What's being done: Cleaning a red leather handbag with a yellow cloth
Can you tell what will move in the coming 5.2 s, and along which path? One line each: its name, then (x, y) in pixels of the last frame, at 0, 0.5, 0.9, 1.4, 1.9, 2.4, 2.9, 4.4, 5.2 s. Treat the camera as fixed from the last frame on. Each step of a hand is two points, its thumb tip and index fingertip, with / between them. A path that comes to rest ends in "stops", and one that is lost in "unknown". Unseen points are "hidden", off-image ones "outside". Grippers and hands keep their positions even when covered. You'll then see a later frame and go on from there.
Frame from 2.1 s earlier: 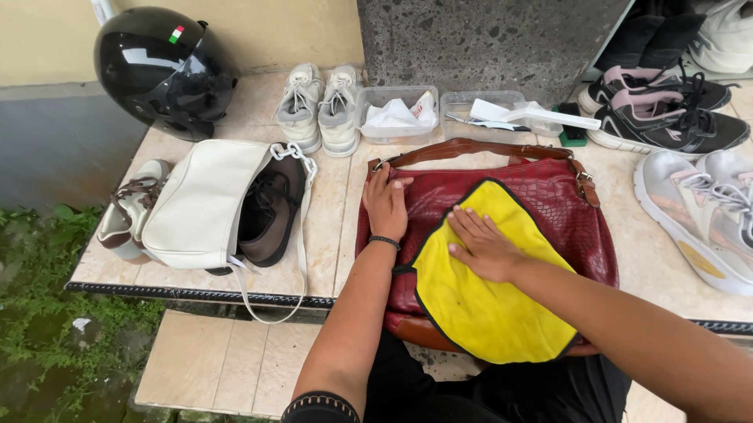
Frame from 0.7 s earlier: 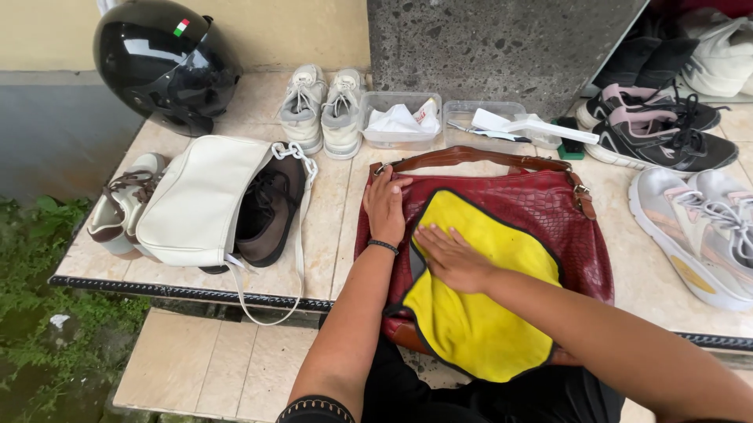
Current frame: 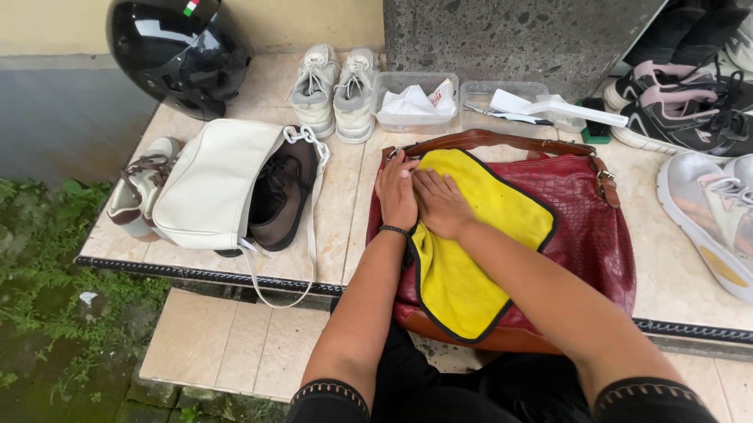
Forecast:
yellow cleaning cloth: (473, 241) (544, 233) (508, 236) (508, 246) (528, 248) (472, 218) (473, 228) (452, 256) (517, 260)
left hand: (404, 171)/(418, 161) (402, 171)/(416, 163) (414, 172)/(409, 158) (403, 171)/(405, 157) (393, 159)/(388, 148) (384, 177)/(389, 166) (390, 171)/(394, 162) (403, 176)/(389, 172) (398, 171)/(392, 177)
right hand: (415, 203)/(411, 178) (532, 193)/(559, 160) (461, 199)/(468, 171) (474, 216)/(481, 181) (490, 217)/(498, 191) (413, 197)/(410, 168) (413, 224)/(412, 196) (381, 267)/(383, 222) (474, 264)/(472, 227)

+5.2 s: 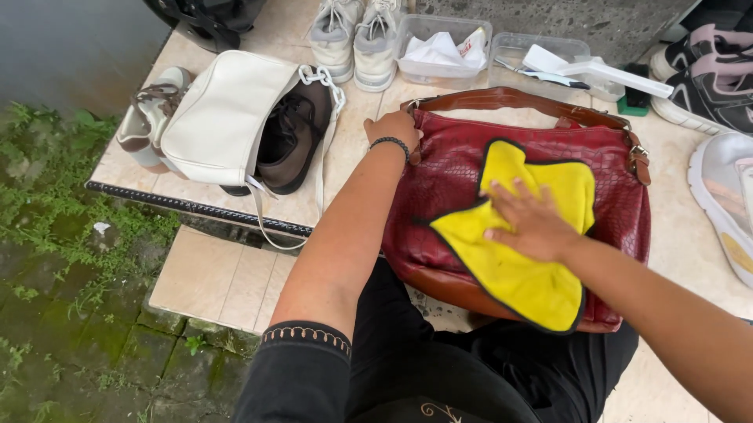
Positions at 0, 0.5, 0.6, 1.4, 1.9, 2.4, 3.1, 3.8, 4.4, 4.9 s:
yellow cleaning cloth: (529, 235) (541, 246) (548, 255) (549, 206) (498, 144) (485, 164) (528, 167) (572, 177) (591, 240) (504, 313)
red leather handbag: (518, 214) (511, 218) (511, 219) (507, 224) (514, 222) (511, 225) (506, 222) (504, 223) (505, 217) (506, 216)
left hand: (414, 129)/(407, 135) (425, 132)/(420, 100) (429, 133)/(426, 108) (429, 118)/(427, 106) (426, 122)/(429, 112) (429, 121)/(428, 108) (430, 110)/(430, 107) (425, 116)/(429, 105) (425, 114)/(431, 102) (437, 118)/(428, 103)
right hand: (484, 234)/(487, 196) (524, 232)/(532, 212) (534, 243)/(543, 218) (525, 184)/(540, 164) (487, 120)/(507, 80) (459, 126)/(453, 114) (528, 132)/(524, 116) (575, 186)/(596, 145) (625, 232)/(632, 213) (547, 310)/(529, 275)

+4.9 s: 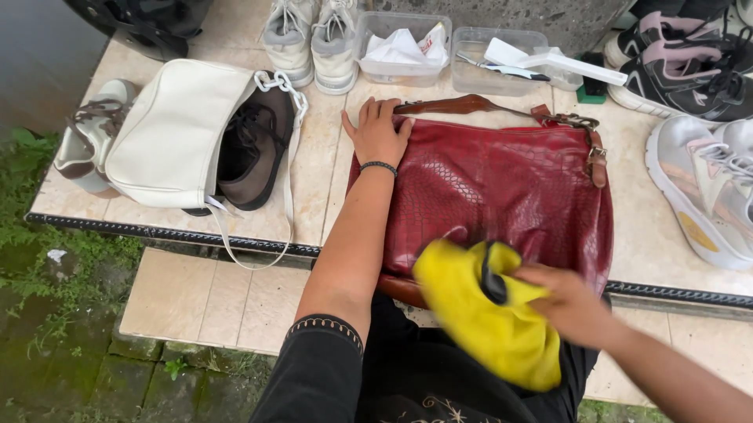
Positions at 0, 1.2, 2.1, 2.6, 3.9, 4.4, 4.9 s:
yellow cleaning cloth: (492, 311) (451, 211) (480, 137) (419, 170) (565, 167) (593, 157) (579, 167)
left hand: (408, 118)/(397, 103) (406, 120)/(396, 104) (406, 119)/(397, 102) (392, 115)/(394, 99) (389, 112)/(391, 105) (388, 111)/(391, 105) (402, 119)/(390, 105)
right hand: (533, 305)/(513, 271) (459, 201)/(450, 176) (472, 148)/(474, 124) (429, 156)/(422, 123) (582, 153)/(589, 128) (615, 141)/(622, 106) (595, 166)/(594, 139)

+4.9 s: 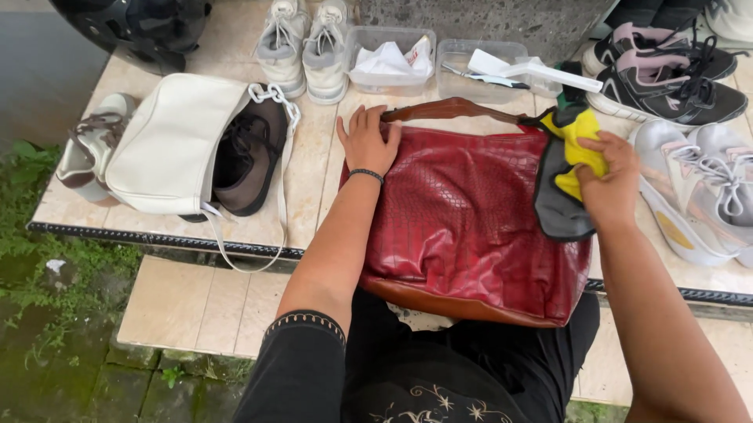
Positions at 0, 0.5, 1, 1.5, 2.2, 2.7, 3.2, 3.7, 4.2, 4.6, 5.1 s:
yellow cleaning cloth: (568, 168) (621, 166) (546, 281) (572, 181) (572, 192) (576, 205) (541, 188) (447, 175) (432, 163) (442, 172) (513, 151)
left hand: (396, 124)/(385, 110) (497, 163)/(485, 136) (522, 197)/(507, 158) (520, 197)/(505, 158) (430, 144)/(430, 126) (401, 145)/(402, 136) (395, 147)/(397, 145) (397, 147)/(398, 143) (377, 133)/(380, 120) (374, 134)/(372, 118) (370, 135)/(375, 117)
right hand: (583, 167)/(582, 141) (643, 161)/(675, 142) (540, 287)/(528, 267) (566, 183)/(578, 158) (550, 206)/(566, 198) (589, 177)/(596, 176) (552, 139)/(557, 135) (424, 155)/(427, 139) (400, 142)/(398, 129) (413, 149)/(410, 131) (541, 113)/(522, 93)

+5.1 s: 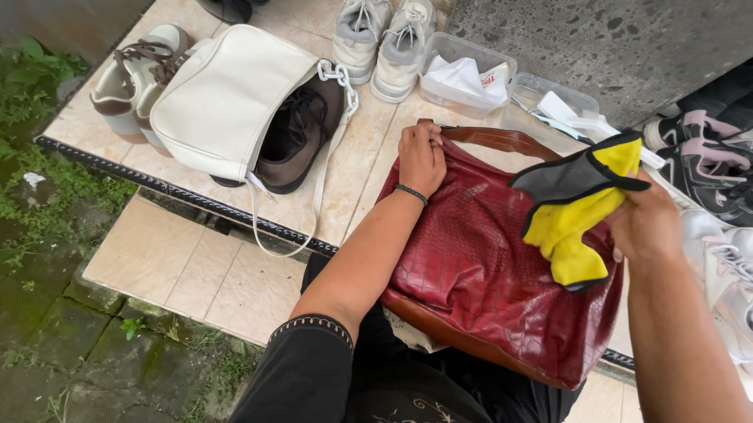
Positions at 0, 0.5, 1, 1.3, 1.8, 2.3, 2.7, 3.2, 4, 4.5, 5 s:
yellow cleaning cloth: (579, 209) (544, 216) (617, 193) (675, 151) (480, 187) (462, 194) (493, 193) (566, 212) (532, 208) (522, 200) (557, 215)
left hand: (428, 149)/(439, 133) (435, 146)/(441, 134) (436, 147)/(442, 133) (438, 146)/(444, 133) (458, 145)/(444, 132) (448, 133)/(437, 129) (458, 149)/(452, 136) (429, 148)/(449, 139) (454, 158)/(444, 159) (449, 151)/(438, 158) (450, 150)/(439, 156)
right hand: (621, 181)/(607, 157) (531, 194)/(550, 190) (731, 157)/(705, 108) (694, 131)/(712, 115) (477, 179)/(482, 160) (448, 156)/(453, 157) (496, 176)/(497, 165) (590, 203)/(607, 190) (508, 203)/(503, 185) (519, 204)/(518, 186) (544, 211)/(538, 194)

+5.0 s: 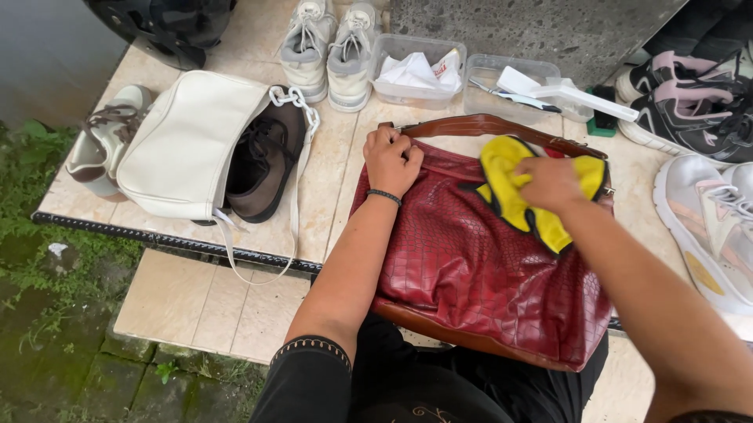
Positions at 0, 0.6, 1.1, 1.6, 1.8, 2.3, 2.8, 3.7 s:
yellow cleaning cloth: (539, 190) (497, 178) (552, 184) (508, 179) (510, 181) (500, 180) (512, 180) (545, 206)
left hand: (414, 149)/(404, 157) (413, 145)/(405, 157) (413, 144)/(403, 156) (413, 144)/(406, 158) (412, 144)/(404, 157) (411, 141)/(404, 154) (410, 136)/(405, 151) (411, 132)/(407, 148)
right hand: (525, 189)/(517, 173) (474, 184)/(483, 169) (536, 189)/(544, 171) (490, 180)/(485, 167) (493, 186)/(497, 166) (470, 178)/(464, 161) (503, 187)/(499, 163) (580, 216)/(564, 185)

